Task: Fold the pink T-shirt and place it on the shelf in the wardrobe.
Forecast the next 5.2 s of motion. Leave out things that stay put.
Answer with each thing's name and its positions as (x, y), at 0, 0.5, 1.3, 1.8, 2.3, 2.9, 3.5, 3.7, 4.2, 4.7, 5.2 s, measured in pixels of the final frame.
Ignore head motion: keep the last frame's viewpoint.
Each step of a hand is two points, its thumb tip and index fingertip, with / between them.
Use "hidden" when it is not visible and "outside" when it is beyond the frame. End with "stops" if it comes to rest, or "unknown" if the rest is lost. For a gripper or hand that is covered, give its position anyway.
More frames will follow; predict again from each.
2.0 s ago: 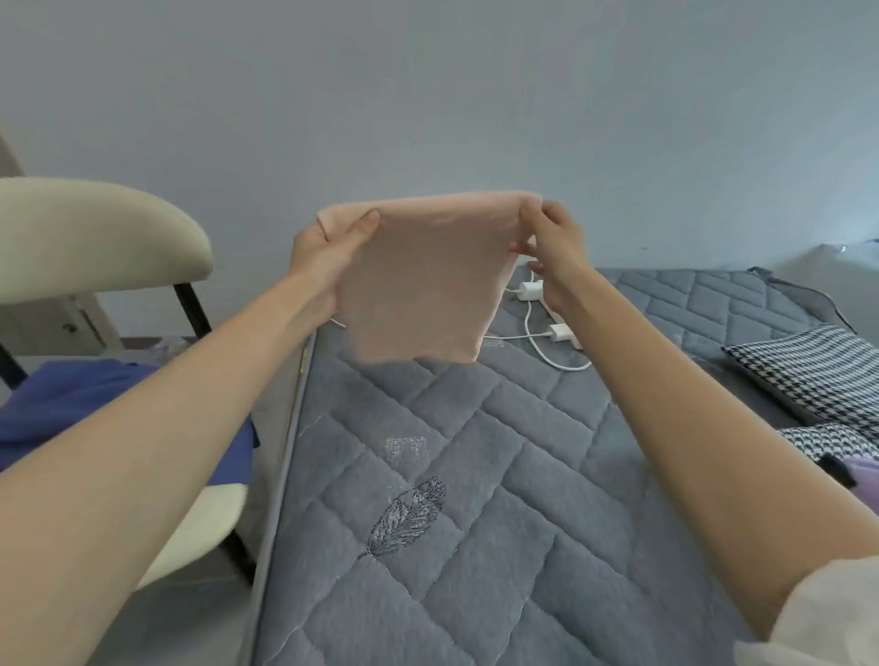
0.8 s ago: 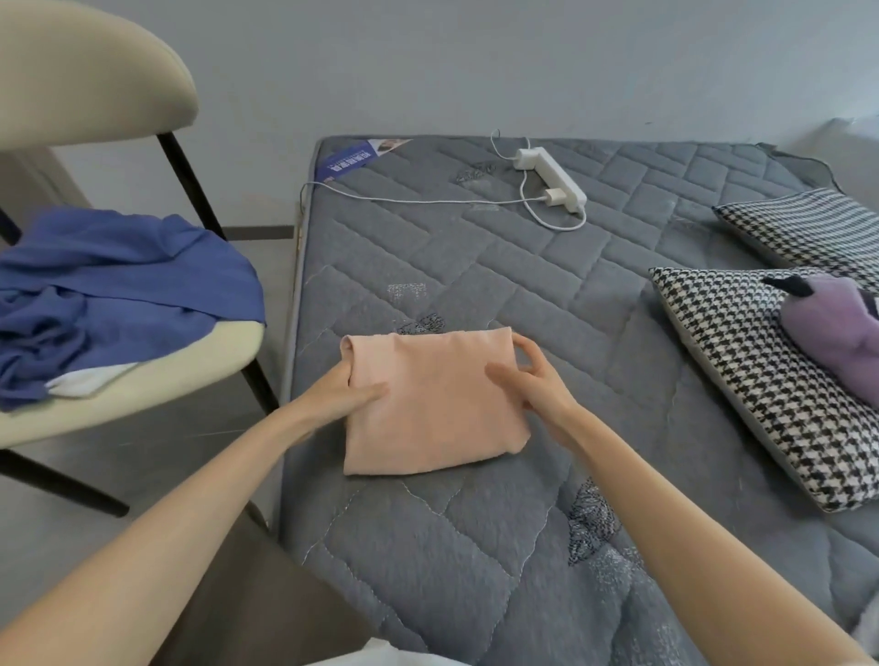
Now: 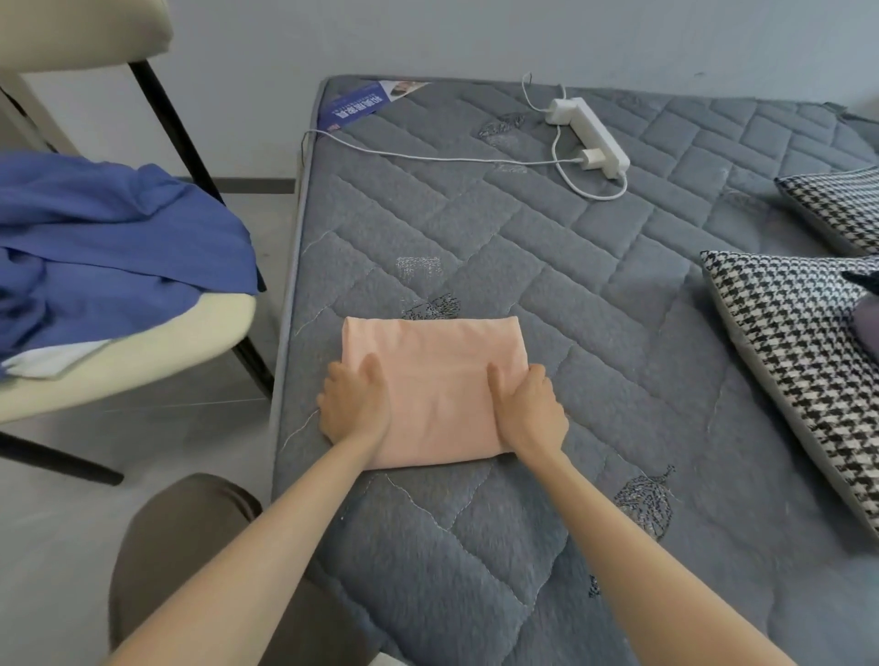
pink T-shirt: (434, 391) (436, 394) (309, 317) outside hidden hidden hidden hidden hidden hidden hidden
left hand: (366, 356)/(341, 373) (352, 354)/(341, 380) (144, 275)/(165, 301) outside unknown
right hand: (495, 366)/(521, 386) (501, 351)/(522, 368) (372, 224)/(384, 239) outside unknown

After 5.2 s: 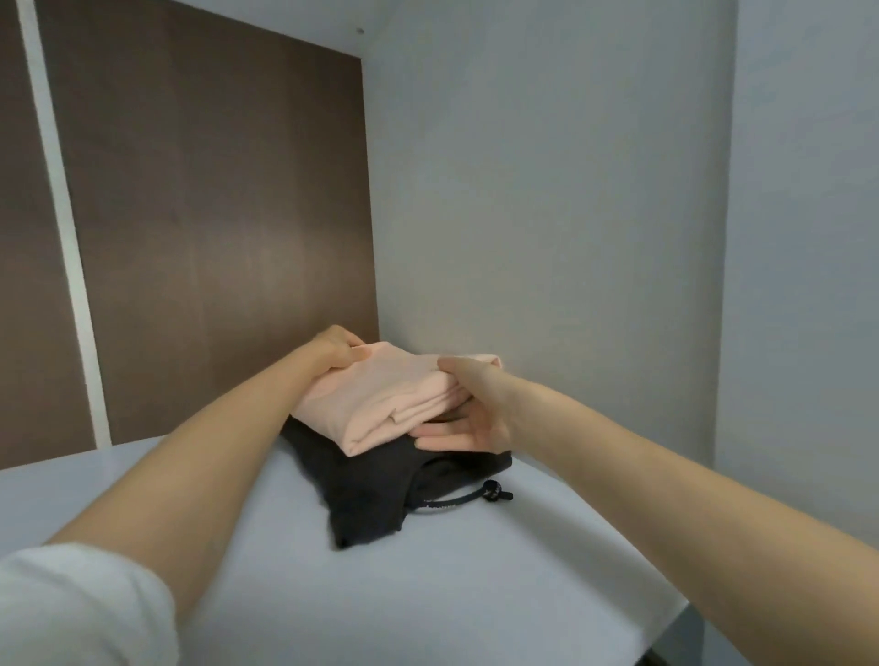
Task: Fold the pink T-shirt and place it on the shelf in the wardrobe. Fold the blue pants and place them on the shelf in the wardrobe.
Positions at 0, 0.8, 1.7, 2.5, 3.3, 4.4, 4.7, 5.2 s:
pink T-shirt: (387, 393) (378, 408) (429, 421) stops
left hand: (368, 350)/(365, 351) (378, 361)/(391, 370) (460, 342)/(487, 292) unknown
right hand: (428, 370)/(427, 407) (387, 399)/(388, 386) (809, 497)/(708, 434) unknown

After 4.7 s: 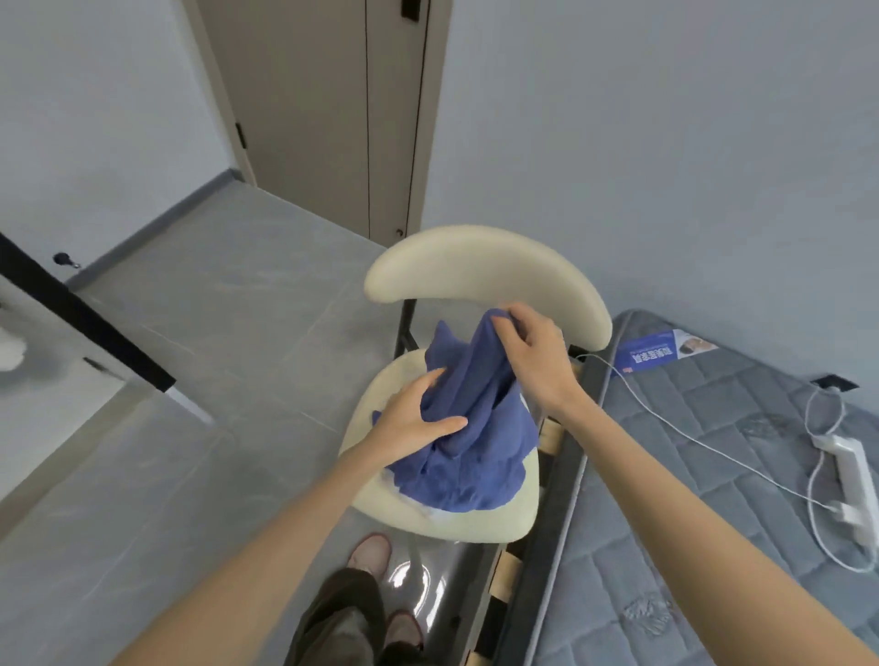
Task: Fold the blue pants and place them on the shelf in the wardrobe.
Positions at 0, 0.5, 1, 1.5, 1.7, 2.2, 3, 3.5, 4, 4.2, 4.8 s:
blue pants: (474, 409) (424, 414) outside outside outside outside outside outside outside outside outside
left hand: (466, 418)/(455, 371) (303, 273)/(303, 301) outside outside outside outside outside outside outside outside outside
right hand: (496, 316)/(492, 335) (575, 87)/(545, 109) (224, 22)/(294, 134) outside/(50, 265) outside outside outside (26, 100)/outside (25, 77)/outside outside outside

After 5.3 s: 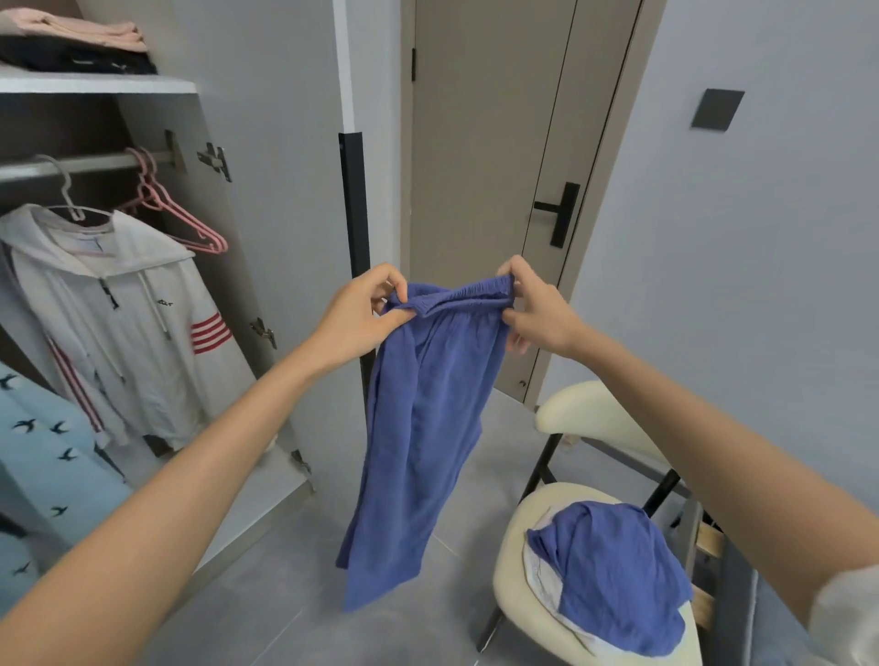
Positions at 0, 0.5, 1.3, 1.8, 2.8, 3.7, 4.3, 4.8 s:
blue pants: (419, 426) (471, 458) outside hidden outside outside outside outside
left hand: (415, 309)/(403, 303) (481, 359)/(469, 350) outside unknown
right hand: (517, 313)/(503, 292) (561, 364)/(544, 357) outside unknown

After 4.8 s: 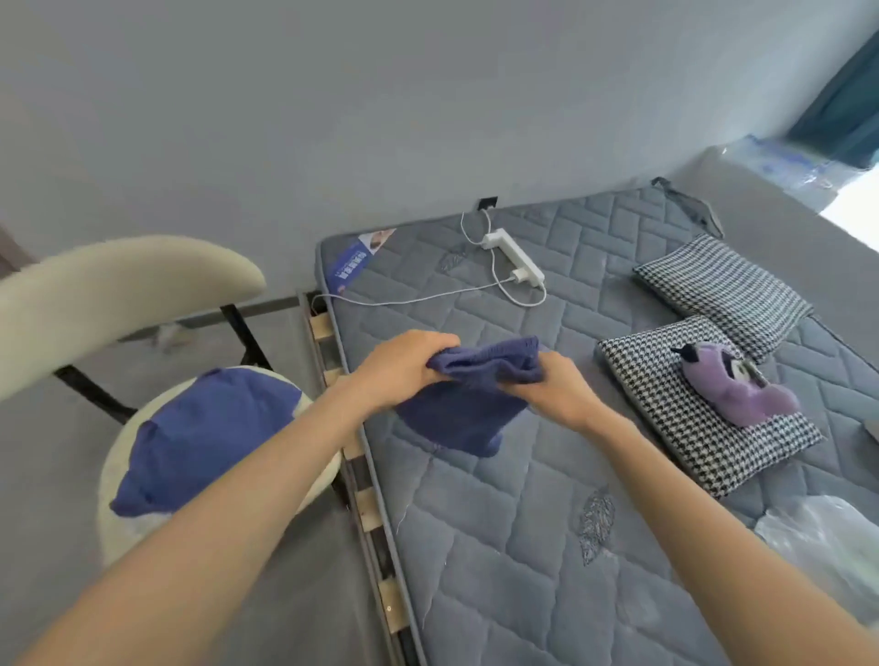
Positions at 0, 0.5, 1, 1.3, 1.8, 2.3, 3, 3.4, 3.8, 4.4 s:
blue pants: (467, 395) (481, 415) (476, 368) (484, 386) (470, 578) (477, 572) (472, 568) (474, 567) (458, 546) (253, 586)
left hand: (455, 366)/(444, 364) (445, 358)/(390, 324) (459, 325)/(455, 323) (442, 405)/(457, 399) outside (452, 531)/(452, 517) (451, 545)/(415, 539) (440, 532)/(432, 539) (405, 511)/(408, 510) (103, 563)/(129, 564)
right hand: (501, 375)/(514, 379) (503, 361)/(496, 345) (530, 342)/(530, 331) (534, 431)/(532, 423) outside (516, 568)/(523, 564) (494, 557)/(533, 554) (506, 550)/(510, 554) (507, 519)/(511, 533) (334, 488)/(365, 509)

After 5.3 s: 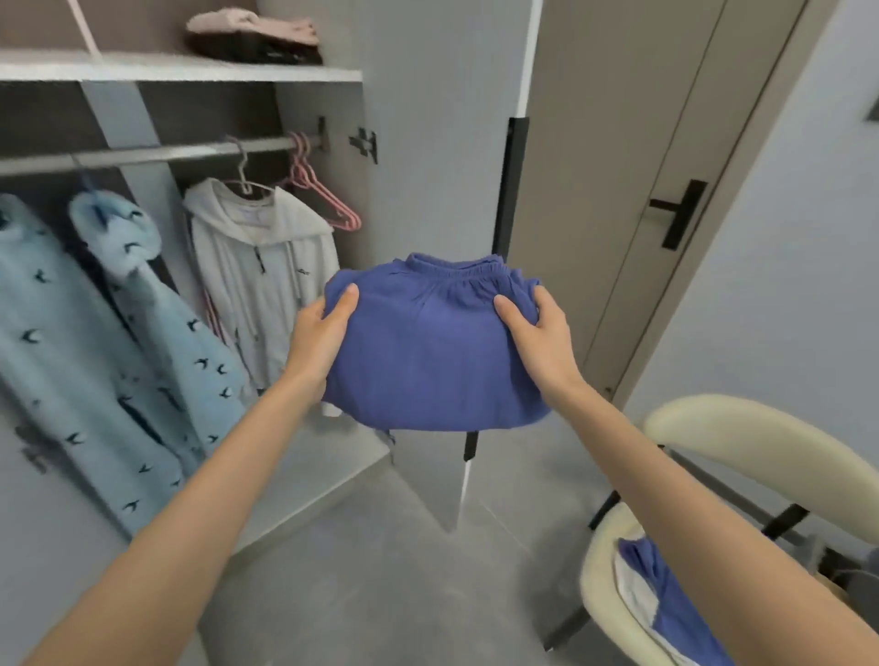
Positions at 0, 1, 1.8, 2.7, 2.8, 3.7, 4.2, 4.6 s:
blue pants: (433, 346) (274, 20) outside (261, 24) (269, 31) (283, 30) stops
left hand: (356, 283)/(367, 291) outside outside outside (268, 2)/(273, 5) outside outside outside
right hand: (498, 295)/(517, 322) outside outside outside outside outside outside outside

